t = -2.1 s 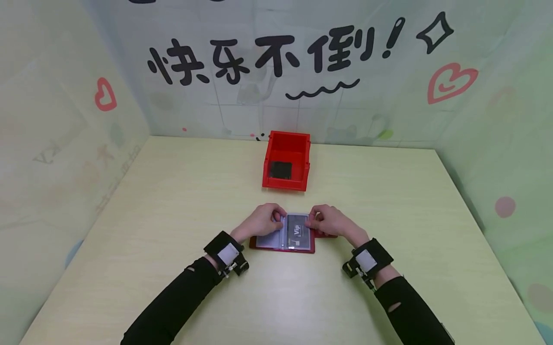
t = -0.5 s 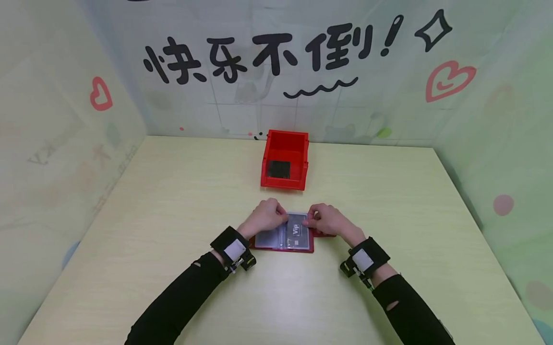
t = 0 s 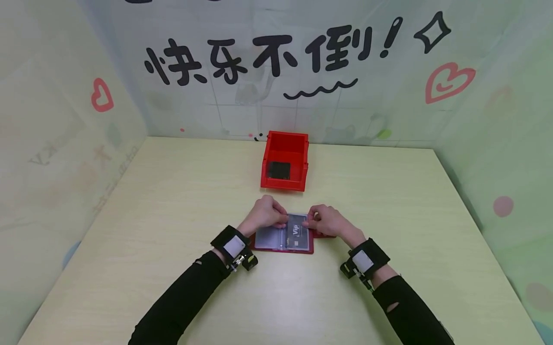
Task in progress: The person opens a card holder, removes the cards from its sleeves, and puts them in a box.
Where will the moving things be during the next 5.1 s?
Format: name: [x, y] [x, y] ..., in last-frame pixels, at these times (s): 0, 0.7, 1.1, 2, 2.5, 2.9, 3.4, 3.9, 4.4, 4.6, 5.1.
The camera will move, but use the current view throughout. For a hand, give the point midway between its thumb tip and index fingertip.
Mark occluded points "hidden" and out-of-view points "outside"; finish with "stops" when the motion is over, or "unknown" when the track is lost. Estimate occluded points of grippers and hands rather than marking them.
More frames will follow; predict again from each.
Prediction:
black VIP card: [296, 231] [293, 233] [290, 233] [278, 229] [272, 201] [280, 179] [285, 164] [283, 165] [281, 164] [281, 164] [278, 169]
left hand: [285, 215] [282, 216] [284, 218] [275, 215] [270, 190] [277, 176] [282, 162] [284, 171] [286, 176] stops

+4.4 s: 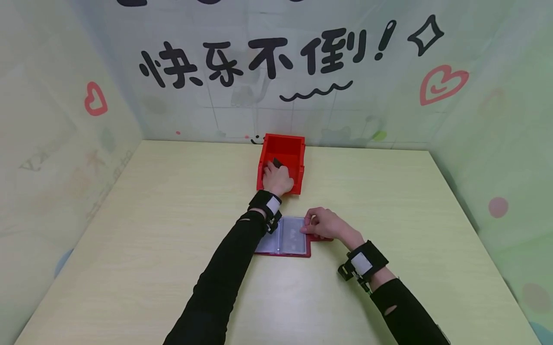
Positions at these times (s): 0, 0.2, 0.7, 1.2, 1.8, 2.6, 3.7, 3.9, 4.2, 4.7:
left hand: [283, 178] [284, 179] [285, 180] [285, 173] [289, 221] [288, 230] [285, 222] [287, 223] [279, 217] [265, 216]
right hand: [299, 227] [299, 227] [299, 226] [299, 226] [299, 227] [296, 221] [291, 216] [288, 215] [289, 213] [293, 221]

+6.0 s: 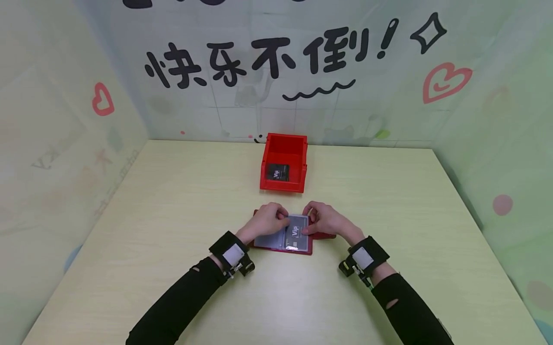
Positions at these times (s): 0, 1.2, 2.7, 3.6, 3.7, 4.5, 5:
black VIP card: [296, 233] [295, 232] [279, 228] [278, 183] [280, 181] [285, 161] [282, 169]
left hand: [285, 217] [287, 215] [277, 211] [274, 177] [275, 173] [281, 165] [283, 175]

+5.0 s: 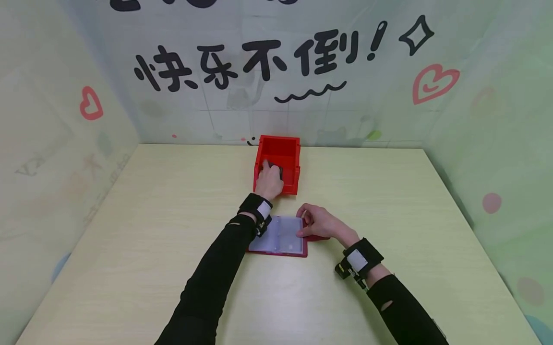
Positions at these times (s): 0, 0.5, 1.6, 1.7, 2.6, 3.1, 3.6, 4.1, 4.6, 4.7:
left hand: [277, 177] [282, 181] [282, 189] [283, 200] [283, 223] [280, 218] [268, 218] [267, 218] [277, 221] [277, 221]

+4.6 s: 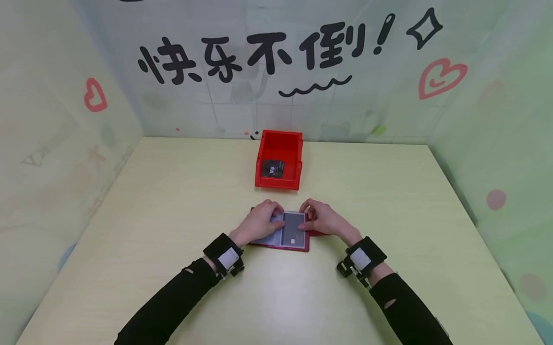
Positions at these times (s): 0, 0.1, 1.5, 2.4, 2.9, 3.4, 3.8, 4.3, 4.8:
black card with chip: [294, 230] [294, 230] [293, 230] [293, 230] [292, 230] [289, 230] [283, 229] [269, 221] [271, 193]
left hand: [280, 216] [280, 216] [285, 216] [285, 215] [284, 215] [283, 215] [277, 213] [267, 204] [267, 185]

